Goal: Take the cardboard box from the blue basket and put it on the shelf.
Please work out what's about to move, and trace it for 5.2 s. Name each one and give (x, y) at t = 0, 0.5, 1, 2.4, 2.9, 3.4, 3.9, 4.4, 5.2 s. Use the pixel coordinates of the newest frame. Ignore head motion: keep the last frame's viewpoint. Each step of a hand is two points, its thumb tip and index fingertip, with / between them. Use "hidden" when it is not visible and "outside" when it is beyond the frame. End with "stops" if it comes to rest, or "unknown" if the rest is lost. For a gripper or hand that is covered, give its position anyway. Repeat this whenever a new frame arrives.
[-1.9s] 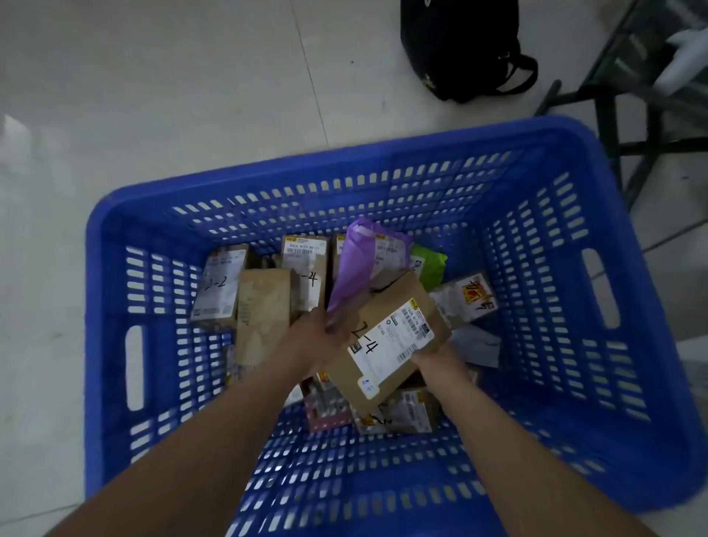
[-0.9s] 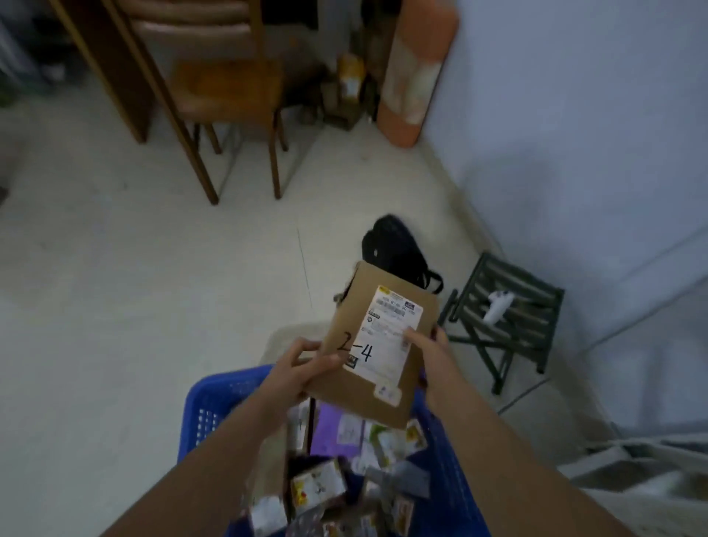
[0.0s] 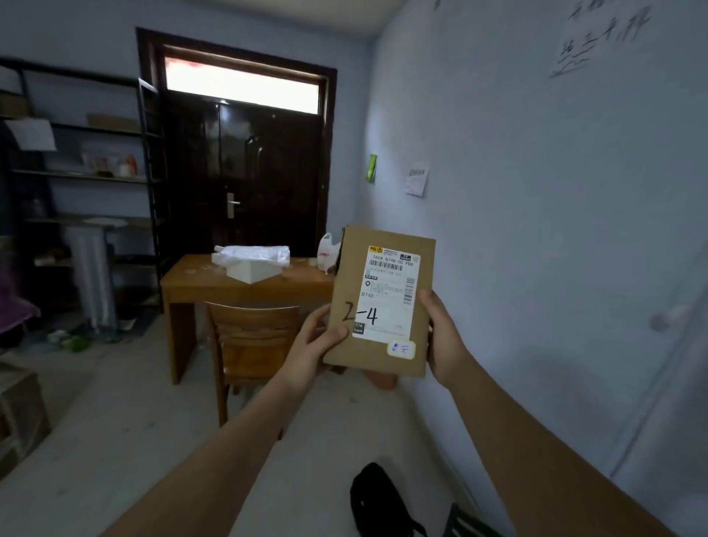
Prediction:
large cardboard box marked 2-4: (382, 300) (383, 268) (426, 262) hidden hidden hidden hidden hidden hidden
left hand: (348, 330)/(340, 305) (349, 281)/(352, 278) (378, 282)/(387, 277) unknown
right hand: (417, 291)/(408, 285) (427, 259)/(429, 247) (492, 246)/(473, 255) unknown

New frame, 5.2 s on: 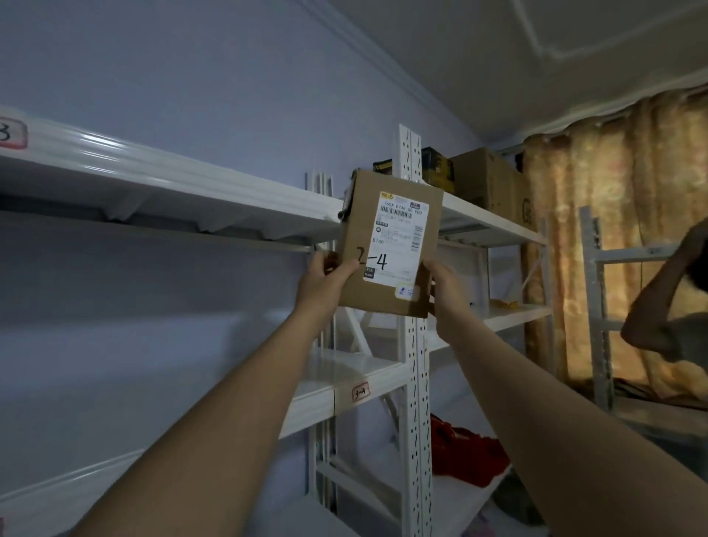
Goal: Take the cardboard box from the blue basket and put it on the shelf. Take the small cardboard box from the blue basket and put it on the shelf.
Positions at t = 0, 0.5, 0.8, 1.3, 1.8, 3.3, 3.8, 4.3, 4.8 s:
large cardboard box marked 2-4: (388, 244) (412, 172) (405, 143) (381, 154) (370, 163) (363, 169) (362, 169) hidden hidden
left hand: (355, 257)/(346, 255) (382, 185)/(365, 192) (365, 153)/(358, 155) (348, 162)/(337, 162) (344, 172)/(327, 168) (326, 172)/(316, 153) (250, 155)/(230, 133) outside unknown
right hand: (425, 261)/(418, 266) (439, 190)/(435, 194) (422, 159)/(418, 166) (388, 168)/(385, 173) (373, 181)/(369, 179) (371, 180)/(375, 169) (318, 166)/(309, 157) outside unknown

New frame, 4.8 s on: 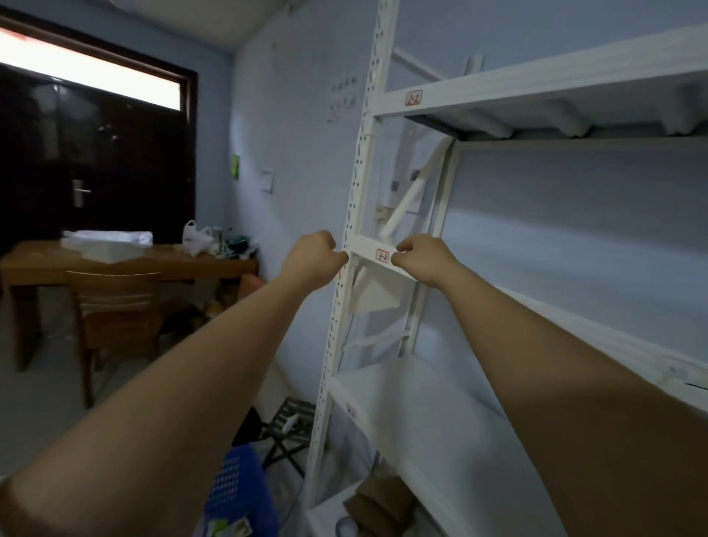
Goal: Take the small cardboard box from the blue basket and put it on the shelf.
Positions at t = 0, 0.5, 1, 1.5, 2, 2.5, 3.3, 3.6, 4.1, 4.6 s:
small cardboard box marked 3-3: hidden hidden hidden outside outside outside outside outside outside (177, 512)
left hand: (343, 252)/(333, 250) (269, 253)/(263, 258) (221, 271)/(216, 275) (185, 320)/(181, 324) (173, 380)/(167, 385) (165, 379)/(158, 385) (153, 523)/(152, 532) outside outside (157, 490)/(152, 498)
right hand: (392, 255)/(399, 254) (303, 253)/(308, 257) (246, 268)/(248, 273) (214, 319)/(214, 316) (198, 380)/(199, 382) (183, 386)/(188, 393) outside outside outside (183, 497)/(187, 494)

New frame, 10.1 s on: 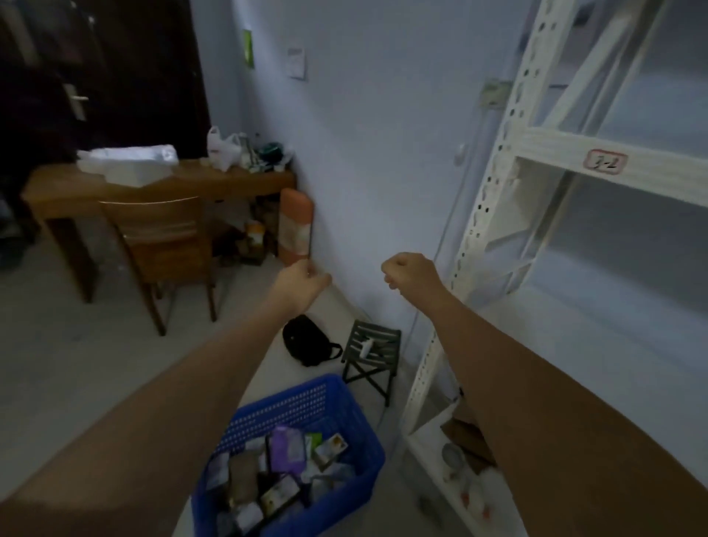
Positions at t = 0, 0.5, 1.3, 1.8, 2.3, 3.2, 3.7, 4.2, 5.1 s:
small taped cardboard box marked 2-4: (243, 477) (243, 477) (243, 477) (242, 466) (254, 445) (280, 298) (374, 213) (529, 207) hidden
left hand: (330, 273)/(319, 273) (283, 301)/(270, 304) (255, 428)/(246, 436) (258, 472)/(233, 480) (244, 449)/(247, 452) (274, 309)/(272, 303) (363, 234)/(363, 221) (512, 225)/(509, 210) unknown
right hand: (385, 268)/(392, 283) (315, 297)/(318, 309) (287, 416)/(288, 421) (276, 452)/(274, 455) (281, 439)/(281, 445) (290, 290)/(290, 292) (384, 207)/(389, 212) (548, 198)/(541, 210) unknown

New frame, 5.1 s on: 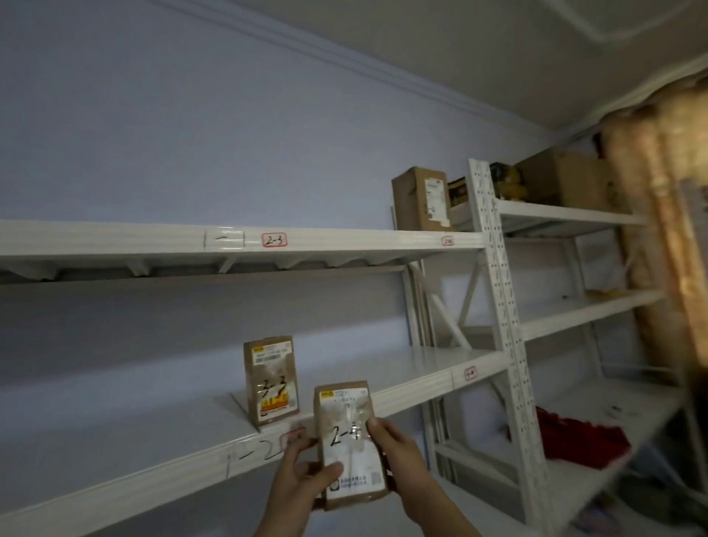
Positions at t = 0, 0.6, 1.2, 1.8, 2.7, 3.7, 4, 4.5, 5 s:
small taped cardboard box marked 2-4: (350, 444) (422, 239) (421, 196) (413, 203) (413, 211) hidden hidden hidden hidden
left hand: (352, 477)/(327, 443) (421, 253)/(407, 244) (419, 209)/(408, 199) (412, 217)/(397, 204) (379, 221)/(373, 216) unknown
right hand: (366, 423)/(356, 433) (433, 249)/(427, 242) (430, 203)/(431, 200) (418, 216)/(423, 203) (390, 213)/(388, 208) unknown

